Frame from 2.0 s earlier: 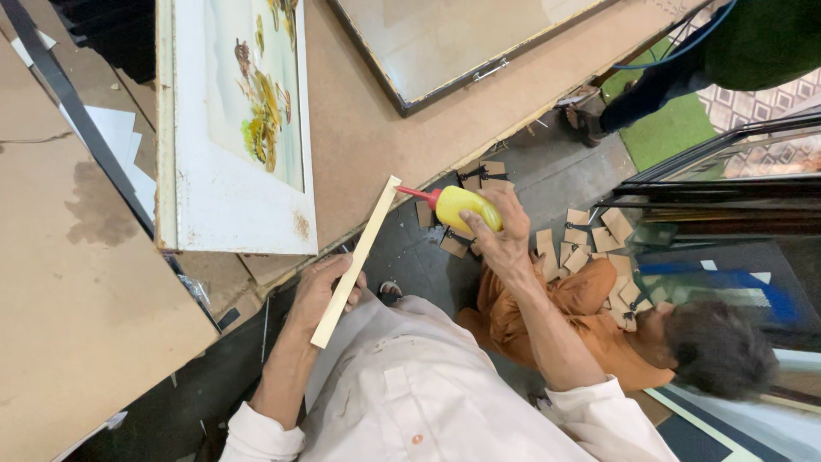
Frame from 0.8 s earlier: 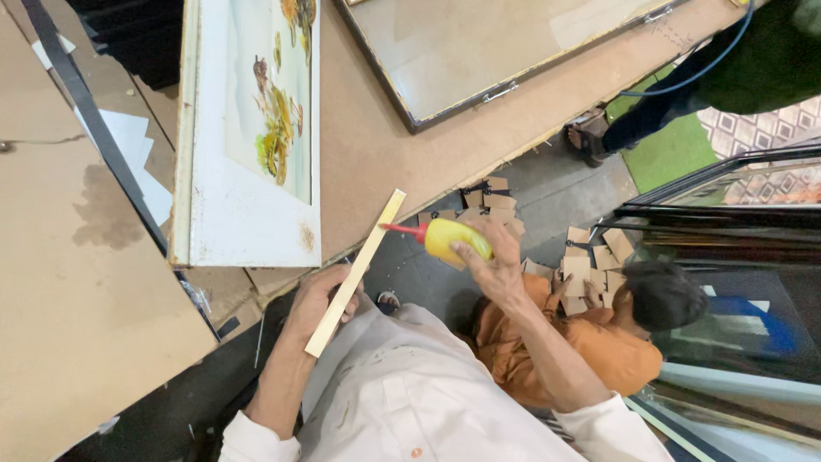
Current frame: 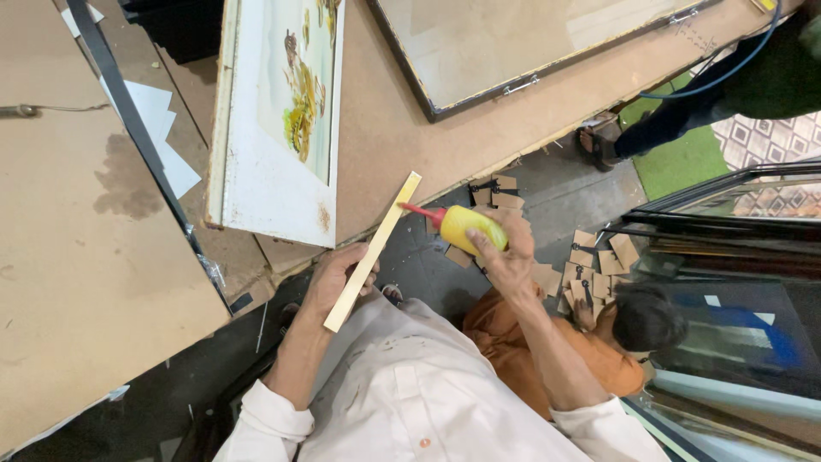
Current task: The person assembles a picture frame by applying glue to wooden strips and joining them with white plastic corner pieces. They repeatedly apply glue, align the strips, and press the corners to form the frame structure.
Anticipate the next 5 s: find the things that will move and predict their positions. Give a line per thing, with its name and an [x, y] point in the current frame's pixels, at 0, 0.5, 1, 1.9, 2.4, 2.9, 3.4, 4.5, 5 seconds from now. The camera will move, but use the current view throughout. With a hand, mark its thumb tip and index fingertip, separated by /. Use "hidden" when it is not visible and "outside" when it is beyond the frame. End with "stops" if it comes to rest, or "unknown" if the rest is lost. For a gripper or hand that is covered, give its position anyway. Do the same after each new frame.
yellow glue bottle with red nozzle: [467, 228] [463, 245] [455, 261] [437, 320] [439, 318] [447, 317] [451, 307] [479, 224] [554, 174]
thin wooden strip with white face: [372, 252] [371, 249] [372, 248] [378, 244] [384, 234] [387, 232] [386, 235] [379, 237] [369, 269]
left hand: [362, 247]/[375, 256] [360, 246]/[374, 253] [359, 247]/[374, 249] [366, 241]/[383, 240] [371, 235]/[388, 237] [374, 234]/[390, 237] [373, 236]/[389, 238] [366, 233]/[380, 241] [356, 268]/[376, 285]
right hand: [468, 246]/[479, 228] [464, 263]/[473, 247] [456, 281]/[465, 260] [448, 316]/[454, 291] [446, 325]/[452, 297] [452, 330]/[459, 303] [457, 307]/[464, 283] [484, 225]/[497, 206] [569, 183]/[556, 164]

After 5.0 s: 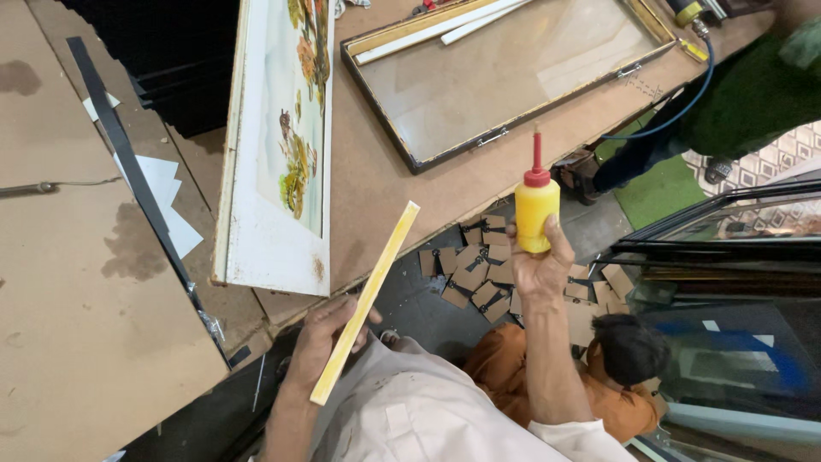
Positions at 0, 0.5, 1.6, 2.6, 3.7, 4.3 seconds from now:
yellow glue bottle with red nozzle: [538, 209] [461, 180] hidden hidden [422, 179] [422, 179]
thin wooden strip with white face: [366, 303] [230, 389] outside outside hidden [478, 320]
thin wooden strip with yellow-coated face: outside outside outside outside hidden [476, 318]
left hand: [353, 302]/[372, 318] [231, 430]/[229, 392] outside outside unknown
right hand: [550, 217]/[537, 199] [435, 200]/[451, 172] [474, 224]/[492, 207] [455, 243]/[471, 229] [210, 413]/[214, 365] [512, 304]/[509, 276]

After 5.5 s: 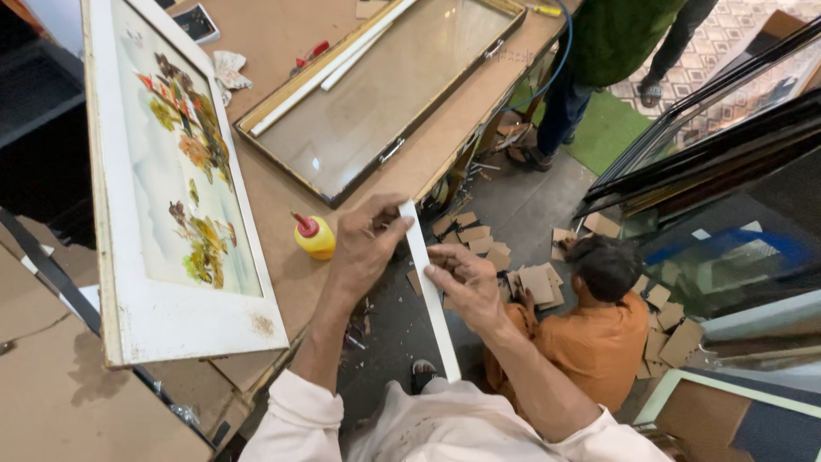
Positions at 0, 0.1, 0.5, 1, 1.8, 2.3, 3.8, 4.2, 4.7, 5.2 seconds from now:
thin wooden strip with white face: [430, 290] [423, 275] [411, 243] [414, 247] [416, 247] [415, 252] [408, 289] [407, 294] stops
thin wooden strip with yellow-coated face: [430, 291] [424, 276] [410, 244] [413, 248] [413, 248] [412, 253] [405, 291] [405, 295] stops
left hand: [408, 218]/[404, 195] [399, 204]/[393, 183] [375, 182]/[371, 171] [373, 186]/[370, 175] [392, 201]/[355, 163] [390, 203]/[370, 174] [383, 259]/[383, 237] [379, 266]/[382, 244] stops
right hand: [427, 270]/[426, 249] [430, 271]/[427, 250] [421, 278]/[424, 261] [422, 276]/[423, 259] [434, 261]/[424, 263] [433, 268]/[422, 269] [423, 313]/[418, 293] [426, 320]/[420, 300] [424, 321]/[417, 306] [420, 318]/[414, 304]

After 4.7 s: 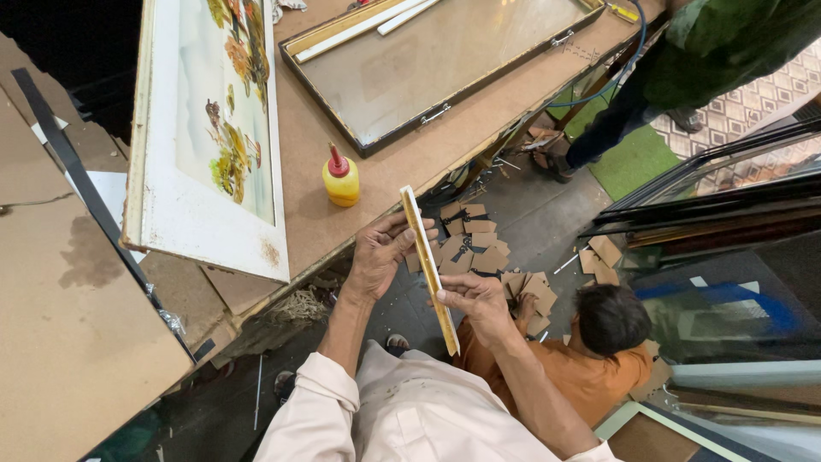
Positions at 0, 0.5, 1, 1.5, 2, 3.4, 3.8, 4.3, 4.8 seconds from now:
thin wooden strip with white face: [431, 269] [432, 268] [431, 268] [431, 266] [422, 243] [420, 230] [418, 229] [417, 238] [423, 247]
thin wooden strip with yellow-coated face: [426, 271] [427, 269] [426, 269] [427, 268] [418, 245] [416, 232] [415, 231] [415, 239] [422, 248]
left hand: [413, 233]/[420, 212] [415, 230]/[419, 211] [415, 231]/[417, 209] [416, 232]/[417, 211] [400, 205]/[405, 191] [414, 211]/[410, 193] [414, 212]/[408, 194] [415, 220]/[407, 197] [413, 215]/[414, 212]
right hand: [442, 295]/[438, 279] [439, 292]/[435, 277] [438, 290]/[435, 277] [437, 287]/[435, 277] [438, 267]/[433, 258] [430, 264]/[427, 255] [432, 261]/[426, 256] [429, 267]/[424, 262] [434, 277]/[436, 265]

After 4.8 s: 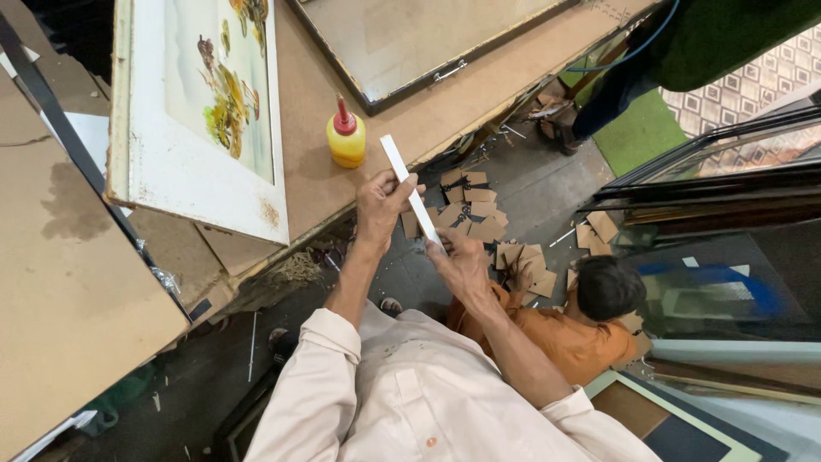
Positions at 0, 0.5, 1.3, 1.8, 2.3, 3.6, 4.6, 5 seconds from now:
thin wooden strip with white face: [421, 213] [430, 225] [429, 245] [429, 225] [419, 215] [413, 207] [349, 231] [375, 239]
thin wooden strip with yellow-coated face: [419, 214] [429, 226] [427, 246] [428, 226] [418, 216] [412, 208] [352, 230] [380, 239]
left hand: [412, 178]/[413, 176] [416, 181]/[423, 179] [401, 173]/[407, 170] [419, 195]/[423, 198] [409, 183]/[414, 188] [399, 175]/[406, 177] [357, 257]/[348, 225] [380, 266]/[380, 237]
right hand: [430, 245]/[433, 233] [438, 236]/[428, 229] [435, 253]/[425, 247] [441, 241]/[430, 243] [442, 257]/[433, 258] [442, 271]/[434, 266] [389, 241]/[386, 207] [377, 240]/[385, 200]

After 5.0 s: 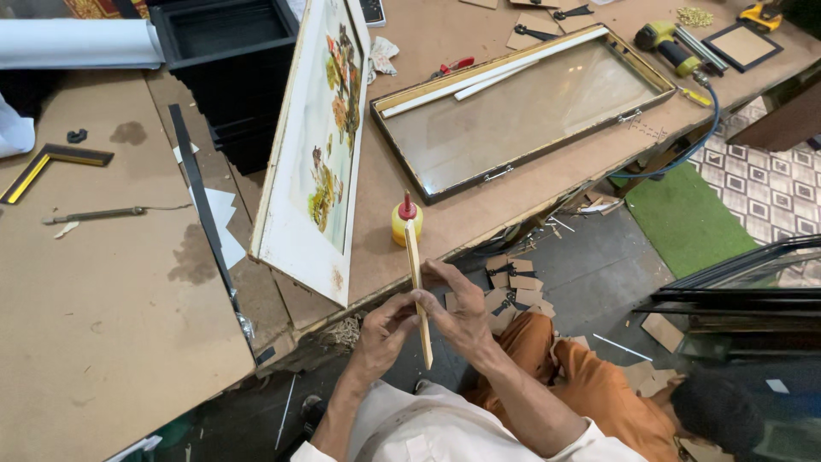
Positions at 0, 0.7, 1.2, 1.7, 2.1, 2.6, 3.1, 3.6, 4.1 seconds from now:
thin wooden strip with white face: [417, 294] [443, 318] [448, 318] [449, 323] [451, 322] [441, 272] [441, 261] [449, 250] [443, 250]
thin wooden strip with yellow-coated face: [421, 294] [449, 318] [453, 319] [455, 323] [457, 322] [446, 271] [444, 260] [454, 250] [447, 249]
left hand: [418, 319]/[421, 294] [448, 260]/[432, 217] [453, 262]/[444, 238] [454, 262]/[446, 238] [456, 261]/[448, 224] [427, 205]/[421, 184] [424, 203]/[409, 173] [442, 214]/[416, 181] [441, 225]/[428, 199]
right hand: [419, 294]/[429, 262] [452, 299]/[446, 275] [456, 305]/[452, 282] [456, 306]/[452, 284] [459, 304]/[453, 282] [460, 307]/[451, 288] [459, 302]/[453, 284] [467, 297]/[460, 277] [459, 299]/[458, 277]

